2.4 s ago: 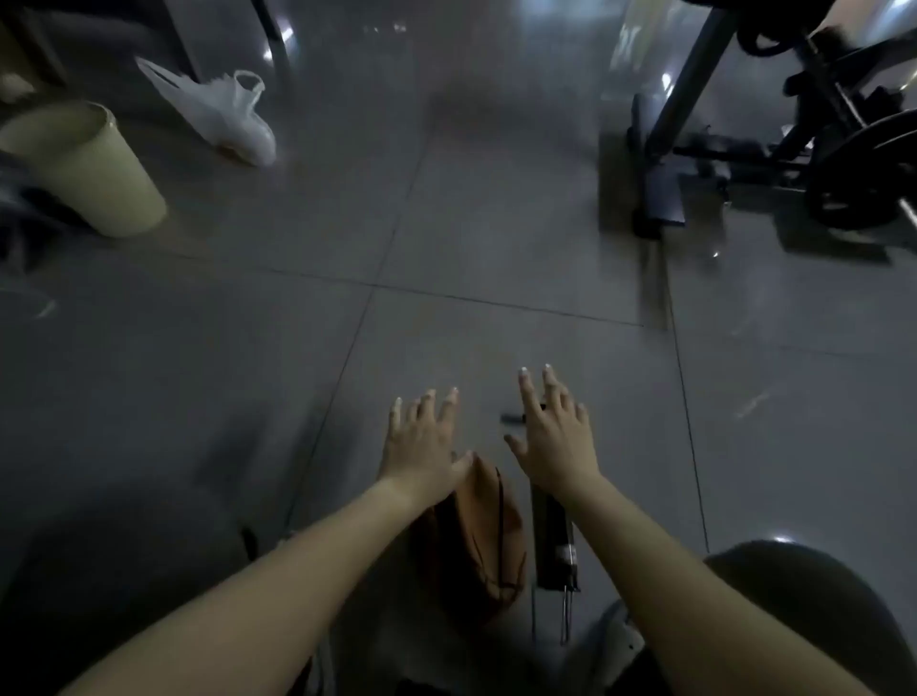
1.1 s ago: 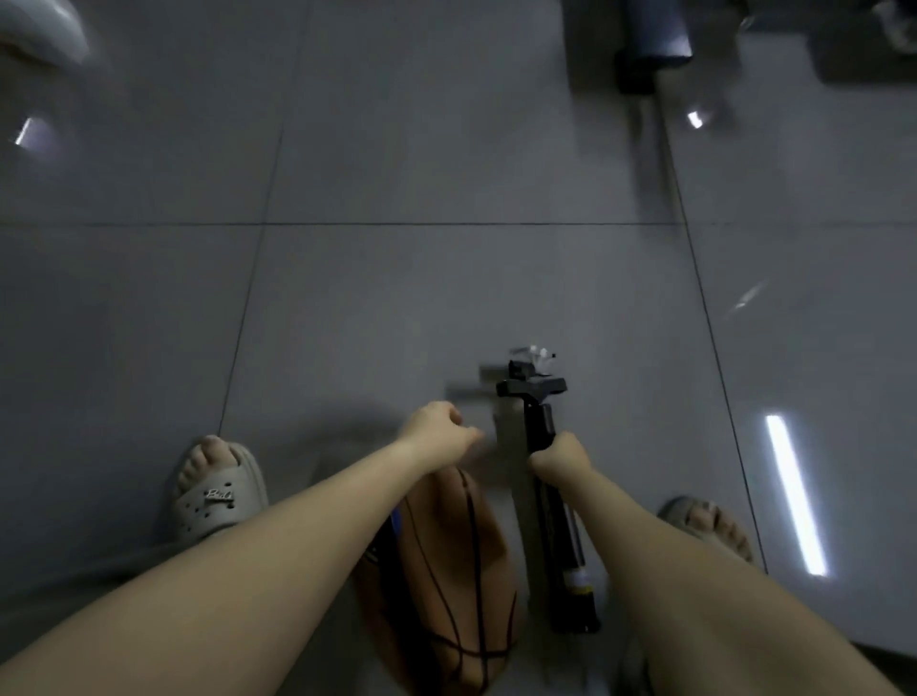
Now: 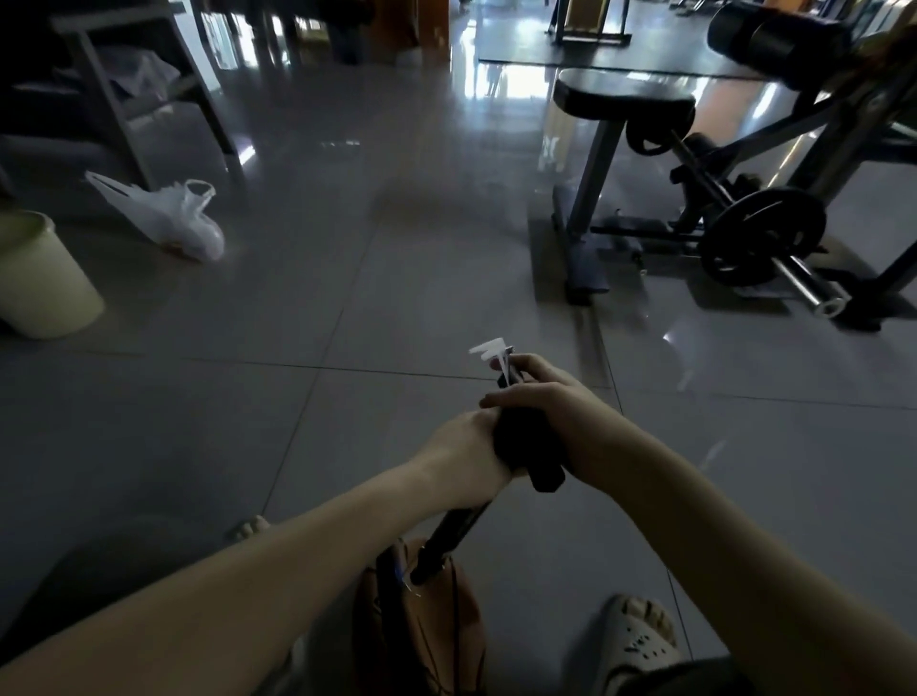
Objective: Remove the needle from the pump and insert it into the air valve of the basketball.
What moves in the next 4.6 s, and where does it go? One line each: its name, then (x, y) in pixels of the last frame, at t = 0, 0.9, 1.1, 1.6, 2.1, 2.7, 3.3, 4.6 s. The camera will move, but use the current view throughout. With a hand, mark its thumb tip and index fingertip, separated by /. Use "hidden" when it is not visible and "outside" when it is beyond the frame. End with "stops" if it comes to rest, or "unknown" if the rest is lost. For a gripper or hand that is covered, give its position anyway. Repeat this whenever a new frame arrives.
black hand pump with hose: (480, 495) (532, 451) (534, 442) (510, 436) (539, 443) (545, 444) (534, 434) (533, 543)
small metal inflation needle: hidden (486, 355) (491, 345) (502, 345) (501, 351) (501, 359) (502, 359) (445, 529)
left hand: (530, 444)/(517, 436) (485, 346)/(489, 333) (488, 340)/(493, 331) (499, 343)/(499, 320) (501, 354)/(494, 359) (502, 347)/(477, 361) (498, 351)/(482, 368) (436, 547)/(441, 551)
right hand: (484, 398)/(484, 372) (487, 381)/(486, 381) (494, 389)/(495, 386) (503, 352)/(489, 380) (505, 364)/(496, 392) (504, 358)/(503, 390) (507, 359)/(510, 390) (518, 432)/(515, 440)

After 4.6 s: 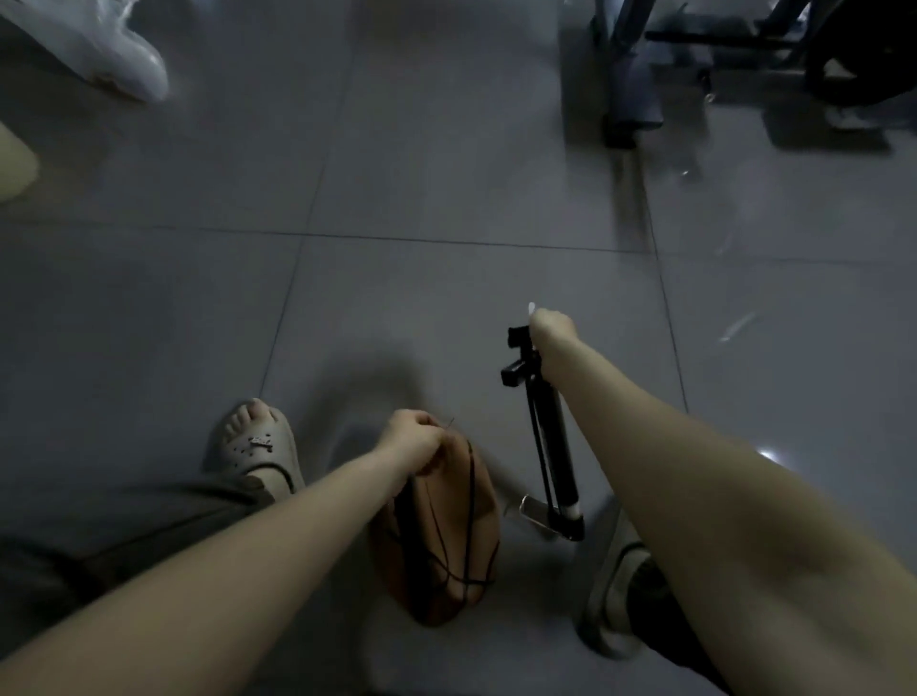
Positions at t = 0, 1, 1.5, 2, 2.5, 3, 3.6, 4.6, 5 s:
deflated orange basketball: (437, 528) (437, 528) (424, 524) (387, 508) hidden hidden hidden hidden hidden
black hand pump with hose: (552, 438) (538, 508) stops
small metal inflation needle: (449, 422) (435, 435) (486, 453) (518, 332) (573, 139) (592, 164) (546, 274) hidden hidden
left hand: (440, 441)/(444, 445) (437, 441)/(434, 446) (436, 465)/(396, 461) (406, 391)/(392, 398) (418, 185)/(399, 203) (489, 145)/(422, 186) (473, 143)/(382, 175) (442, 162)/(352, 197) (464, 204)/(383, 224)
right hand: (536, 312)/(532, 320) (433, 432)/(437, 452) (478, 454)/(479, 469) (519, 336)/(512, 353) (596, 134)/(563, 185) (606, 174)/(582, 194) (563, 271)/(544, 283) (528, 273)/(519, 291) (519, 308)/(523, 277)

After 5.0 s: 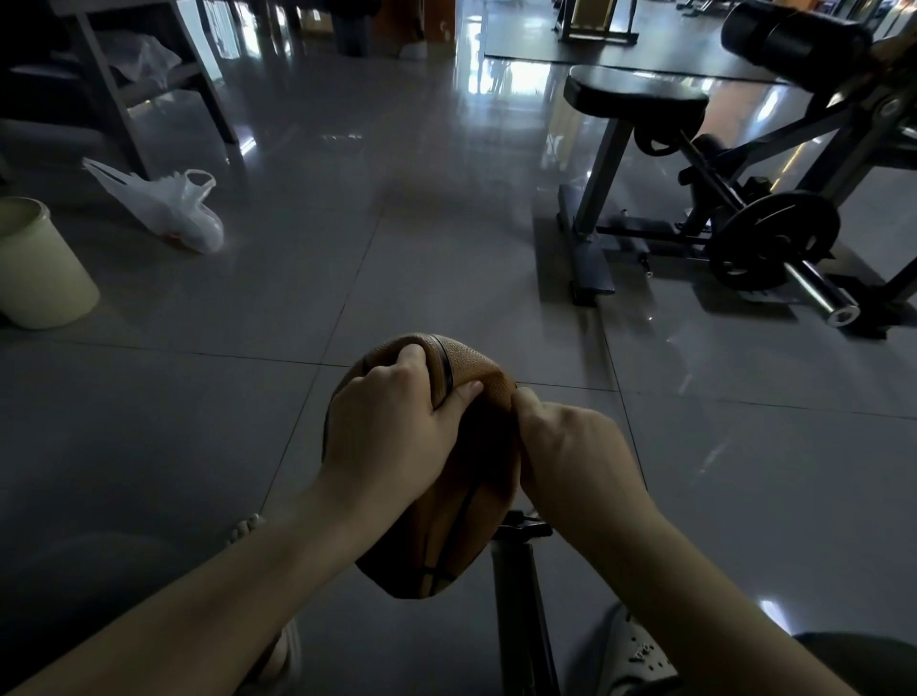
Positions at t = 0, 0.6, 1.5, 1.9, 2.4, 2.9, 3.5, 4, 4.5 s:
deflated orange basketball: (444, 474) (486, 504) (478, 559) (482, 571) (483, 601) (465, 599) (465, 612) (483, 615) (442, 608)
small metal inflation needle: hidden hidden (502, 425) (504, 454) (508, 459) (501, 463) (494, 474) (514, 481) (498, 496)
left hand: (479, 372)/(428, 381) (452, 387)/(459, 407) (476, 455)/(493, 414) (490, 464)/(488, 469) (486, 465)/(476, 483) (486, 468)/(475, 484) (484, 476)/(485, 491) (497, 487)/(489, 497) (483, 501)/(474, 506)
right hand: (512, 436)/(514, 414) (510, 409)/(521, 404) (494, 453)/(489, 450) (512, 439)/(507, 438) (511, 434)/(508, 435) (510, 444)/(517, 453) (502, 457)/(509, 467) (526, 469)/(522, 474) (507, 484)/(522, 502)

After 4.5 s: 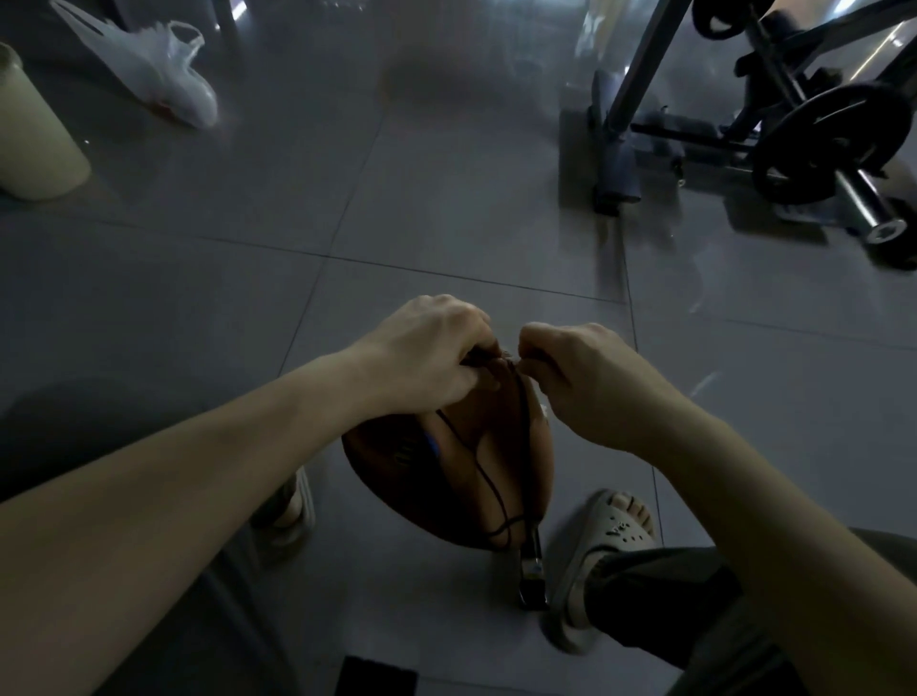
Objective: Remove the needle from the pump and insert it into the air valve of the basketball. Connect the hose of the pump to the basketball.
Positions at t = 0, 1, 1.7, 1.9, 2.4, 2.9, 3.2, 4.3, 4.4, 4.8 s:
deflated orange basketball: (454, 448) (463, 447) (420, 478) (413, 482) (381, 474) (397, 445) (387, 445) stops
black hand pump with hose: (532, 560) (532, 560) (532, 560) (532, 560) (523, 487) (517, 498) (520, 452) (567, 372) (557, 377) (552, 320)
small metal inflation needle: (513, 360) (506, 348) (478, 383) (474, 411) (435, 447) (441, 411) stops
left hand: (495, 371)/(485, 376) (494, 361)/(491, 368) (464, 403)/(464, 400) (444, 417)/(449, 417) (415, 444)/(411, 442) (425, 420)/(438, 405) (468, 368)/(455, 365) (568, 339)/(549, 341) (560, 354)/(538, 345) (518, 282)/(507, 271)
right hand: (521, 355)/(533, 374) (535, 342)/(527, 338) (478, 394)/(489, 403) (464, 418)/(473, 427) (520, 465)/(531, 471) (507, 498)/(516, 490) (505, 466)/(507, 449) (556, 395)/(547, 384) (529, 396)/(525, 376) (579, 451)/(553, 480)

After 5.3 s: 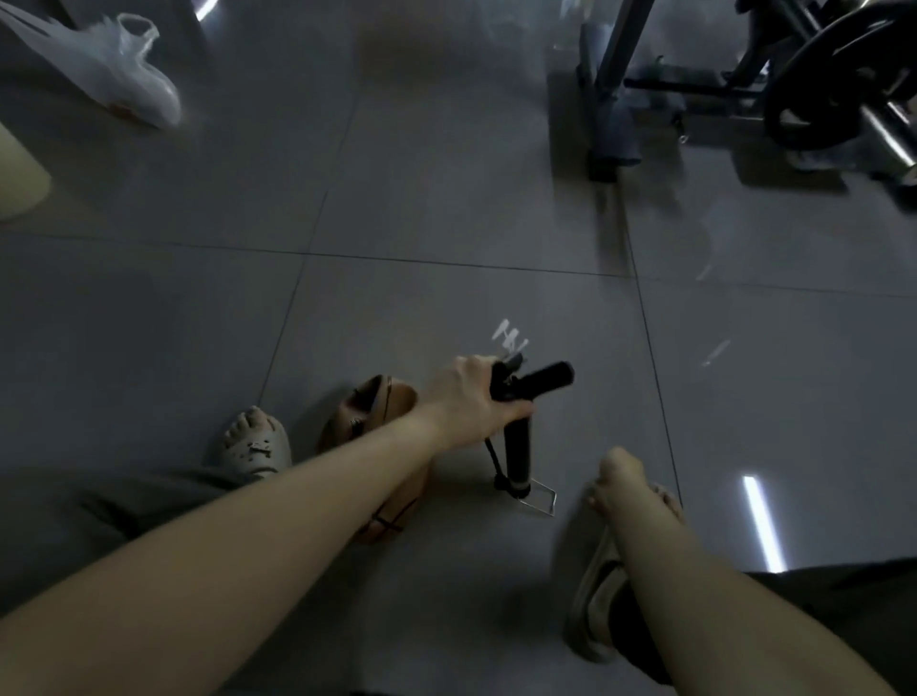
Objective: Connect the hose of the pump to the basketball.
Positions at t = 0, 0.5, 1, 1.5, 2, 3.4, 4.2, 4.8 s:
black hand pump with hose: (517, 431) (565, 445) (533, 456) (520, 455) (535, 462) (524, 471) stops
left hand: (530, 404)/(509, 391) (581, 451)/(572, 423) (510, 404)/(515, 409) (439, 393)/(451, 376) (423, 438)/(430, 397) (400, 409)/(404, 383) (397, 410)/(410, 363) (401, 412)/(400, 387)
right hand: (605, 459)/(596, 460) (563, 325)/(552, 336) (520, 351)/(511, 377) (434, 358)/(427, 403) (451, 318)/(453, 370) (438, 342)/(417, 415) (425, 362)/(415, 415) (429, 376)/(420, 408)

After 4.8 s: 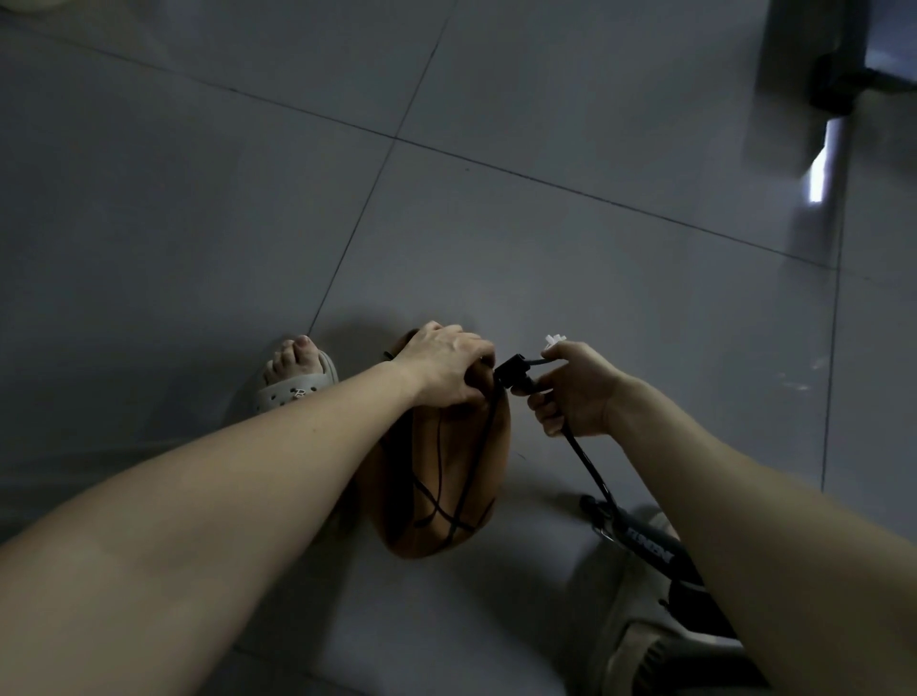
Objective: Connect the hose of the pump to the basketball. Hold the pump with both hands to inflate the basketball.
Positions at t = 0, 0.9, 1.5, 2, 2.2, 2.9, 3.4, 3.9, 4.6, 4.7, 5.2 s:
deflated orange basketball: (436, 452) (434, 451) (434, 450) (436, 451) (434, 451) (438, 447) (437, 448) (438, 483) stops
black hand pump with hose: (652, 545) (648, 545) (648, 545) (650, 548) (648, 548) (648, 551) (651, 549) (715, 574) outside (857, 647) (707, 539)
left hand: (488, 397)/(490, 361) (486, 392)/(489, 361) (489, 395)/(489, 358) (490, 397)/(490, 358) (487, 393)/(491, 357) (505, 365)/(509, 359) (504, 369)/(500, 366) (606, 391)/(580, 375) outside outside (735, 553)/(725, 534)
right hand: (537, 360)/(514, 398) (544, 332)/(508, 398) (539, 353)/(509, 398) (537, 366)/(510, 396) (536, 348)/(507, 395) (527, 372)/(508, 382) (529, 380)/(515, 391) (704, 466)/(726, 500) outside outside (735, 563)/(725, 549)

